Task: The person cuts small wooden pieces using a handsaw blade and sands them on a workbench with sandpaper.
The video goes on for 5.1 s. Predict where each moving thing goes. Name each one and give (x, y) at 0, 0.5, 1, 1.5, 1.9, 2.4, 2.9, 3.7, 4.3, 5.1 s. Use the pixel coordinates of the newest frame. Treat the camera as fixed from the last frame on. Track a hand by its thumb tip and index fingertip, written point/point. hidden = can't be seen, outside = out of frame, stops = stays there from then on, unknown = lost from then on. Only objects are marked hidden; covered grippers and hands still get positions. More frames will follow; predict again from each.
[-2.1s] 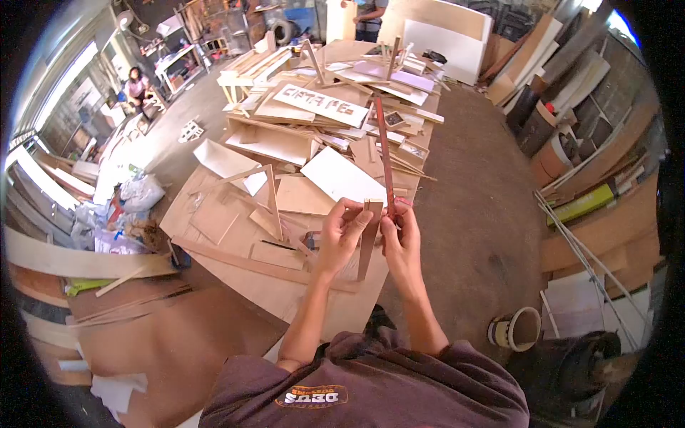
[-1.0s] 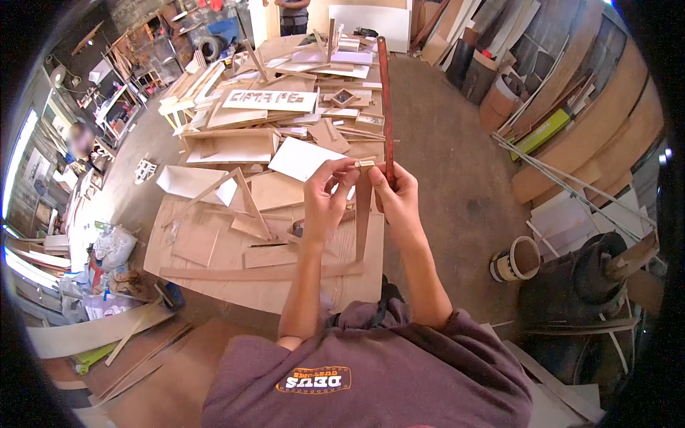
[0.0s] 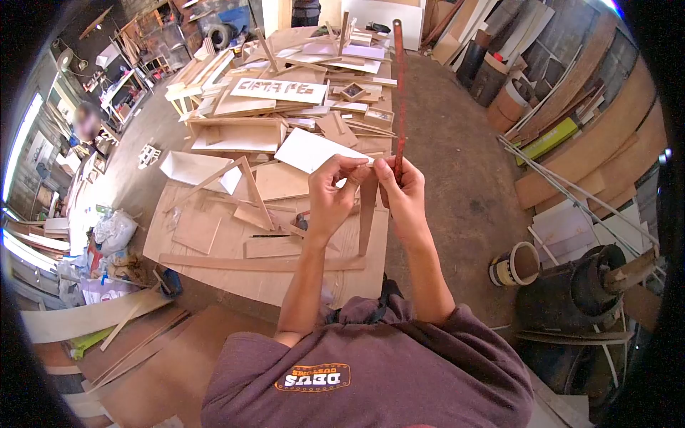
red hacksaw blade: (401, 113) (394, 117) (402, 120) (385, 117) (373, 129) (411, 154) (403, 203) (415, 227) (413, 227) (397, 231)
narrow wooden strip: (368, 205) (363, 209) (368, 210) (360, 212) (362, 210) (358, 217) (368, 228) (386, 238) stops
left hand: (365, 170)/(365, 164) (361, 166)/(360, 164) (367, 172)/(364, 174) (356, 185)/(352, 182) (360, 187)/(357, 180) (364, 182)/(362, 177) (377, 212)/(374, 213) (386, 242)/(381, 242) (388, 246)/(377, 240) (389, 248)/(379, 236)
right hand: (379, 162)/(374, 171) (374, 161)/(368, 170) (378, 168)/(374, 177) (367, 163)/(363, 172) (368, 177)/(364, 180) (404, 184)/(395, 177) (407, 226)/(404, 218) (420, 244)/(416, 243) (418, 243)/(414, 241) (400, 235)/(395, 233)

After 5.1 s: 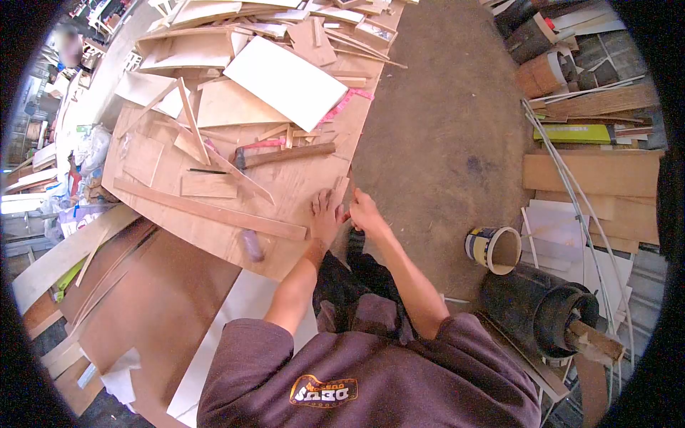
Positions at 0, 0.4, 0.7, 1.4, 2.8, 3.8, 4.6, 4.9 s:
red hacksaw blade: (351, 195) (348, 191) (345, 195) (345, 196) (340, 197) (345, 176) stops
narrow wooden strip: (338, 195) (342, 198) (347, 192) (348, 192) (347, 191) (350, 179) stops
right hand: (353, 201)/(349, 197) (346, 193)/(342, 196) (341, 201)/(339, 205) (339, 204)/(342, 199) (333, 200)/(344, 191) (340, 183)/(348, 175) (335, 190)/(357, 172) (338, 190)/(356, 173)

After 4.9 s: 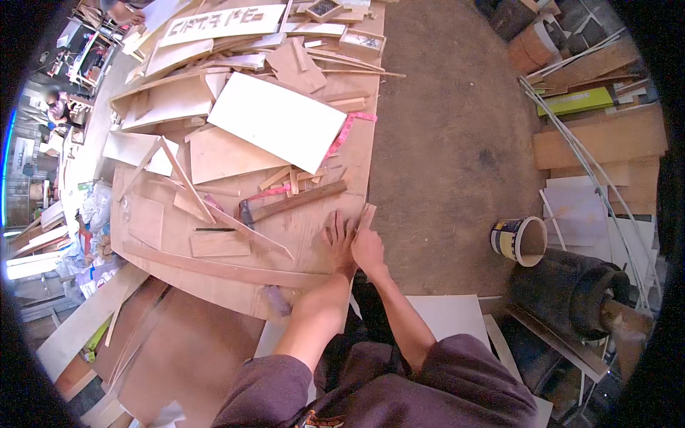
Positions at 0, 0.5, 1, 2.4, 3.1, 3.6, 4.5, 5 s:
right hand: (357, 231)/(373, 208) (352, 248)/(368, 228) (354, 233)/(366, 215) (357, 231)/(367, 211) (356, 238)/(370, 211) (353, 248)/(367, 226) (357, 235)/(372, 211) (356, 248)/(371, 221)

